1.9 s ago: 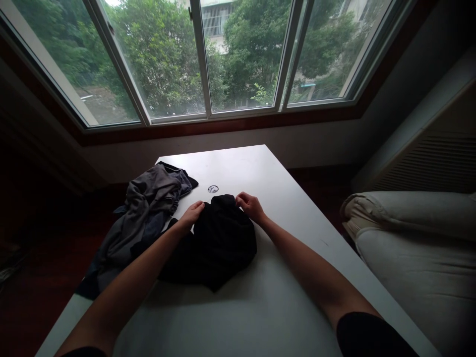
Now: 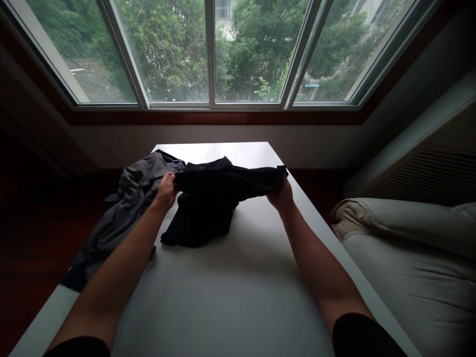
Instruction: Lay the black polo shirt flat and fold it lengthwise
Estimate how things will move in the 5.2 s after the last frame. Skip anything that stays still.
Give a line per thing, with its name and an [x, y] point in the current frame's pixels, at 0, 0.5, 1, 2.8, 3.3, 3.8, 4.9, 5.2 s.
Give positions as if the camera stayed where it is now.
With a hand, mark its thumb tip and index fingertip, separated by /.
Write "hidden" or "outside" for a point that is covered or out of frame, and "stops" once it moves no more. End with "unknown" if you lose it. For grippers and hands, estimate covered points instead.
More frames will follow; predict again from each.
black polo shirt: [210, 198] [211, 207] [217, 213] [224, 170] [219, 220] [217, 250] [223, 239] [226, 234]
left hand: [179, 173]/[180, 176] [186, 190]/[184, 193] [189, 226]/[190, 213] [61, 40]/[58, 65] unknown
right hand: [280, 168]/[269, 169] [278, 171]/[268, 179] [250, 218]/[249, 210] [380, 78]/[390, 95] unknown

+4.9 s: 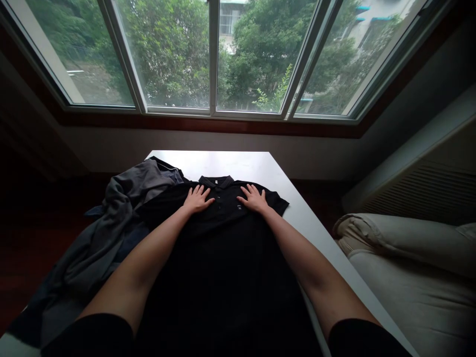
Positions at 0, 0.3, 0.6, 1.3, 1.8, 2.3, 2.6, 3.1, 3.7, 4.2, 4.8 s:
black polo shirt: [222, 263] [225, 255] [226, 254] [223, 257] [220, 258] [221, 262] [222, 267] [223, 266] [235, 274] [233, 277] [234, 267]
left hand: [214, 199]/[209, 189] [217, 190]/[213, 183] [217, 189]/[214, 182] [195, 201]/[196, 200] [185, 187]/[185, 186] [185, 190]/[183, 186] [185, 188]/[186, 185] outside/[270, 356] outside [211, 210]/[213, 206] [209, 192]/[202, 185]

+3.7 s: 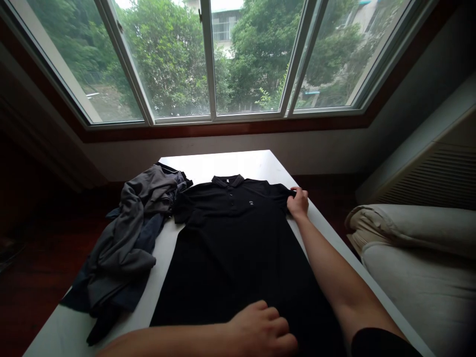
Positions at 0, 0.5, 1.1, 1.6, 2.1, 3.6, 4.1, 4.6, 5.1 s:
black polo shirt: [237, 260] [236, 263] [239, 257] [237, 252] [236, 249] [226, 246] [231, 251] [236, 260] [233, 255]
left hand: outside/[285, 344] [213, 205]/[215, 202] [212, 191]/[206, 185] [214, 188]/[207, 182] [213, 188]/[209, 179] [220, 195]/[215, 188] [227, 208]/[224, 197] [232, 215]/[232, 205] outside/[335, 341]
right hand: [293, 197]/[292, 189] [267, 199]/[264, 193] [270, 198]/[272, 192] [270, 196]/[273, 189] [261, 191]/[263, 185] [235, 185]/[241, 177] [259, 183]/[260, 182] [288, 197]/[293, 194] [289, 190]/[295, 182]

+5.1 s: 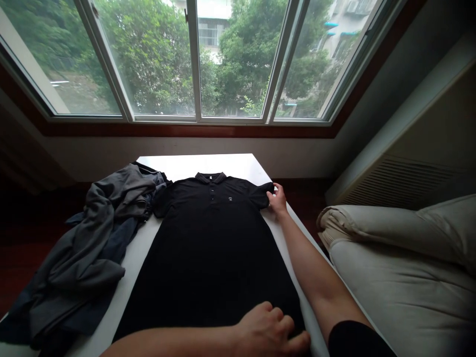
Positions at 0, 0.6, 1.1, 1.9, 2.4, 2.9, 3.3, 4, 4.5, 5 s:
black polo shirt: [212, 258] [211, 254] [211, 255] [211, 255] [212, 256] [201, 258] [198, 259] [195, 262] stops
left hand: outside/[304, 337] [287, 332]/[280, 317] [275, 304]/[279, 295] [277, 287]/[275, 287] [292, 320]/[284, 317] [258, 345]/[246, 346] [257, 348]/[249, 346] [223, 353]/[208, 348] [217, 343]/[204, 352] [229, 325]/[215, 322]
right hand: [268, 192]/[273, 185] [267, 192]/[266, 189] [265, 192]/[263, 190] [265, 193]/[263, 190] [262, 187]/[260, 184] [229, 196]/[228, 185] [219, 203]/[223, 190] [200, 198]/[206, 187] [195, 201]/[197, 190] [191, 208]/[188, 196]

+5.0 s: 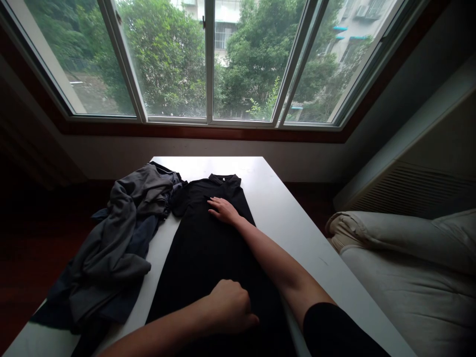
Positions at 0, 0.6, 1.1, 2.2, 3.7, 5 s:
black polo shirt: [217, 258] [219, 252] [217, 250] [217, 252] [219, 256] [230, 260]
left hand: [259, 323]/[243, 320] [276, 337]/[279, 315] [274, 338]/[285, 314] [271, 334]/[284, 313] [203, 224]/[206, 211] [186, 283]/[186, 276]
right hand: [210, 209]/[207, 197] [235, 192]/[232, 189] [233, 187]/[236, 181] [224, 197]/[225, 191] [220, 197]/[217, 197] [235, 180]/[231, 177]

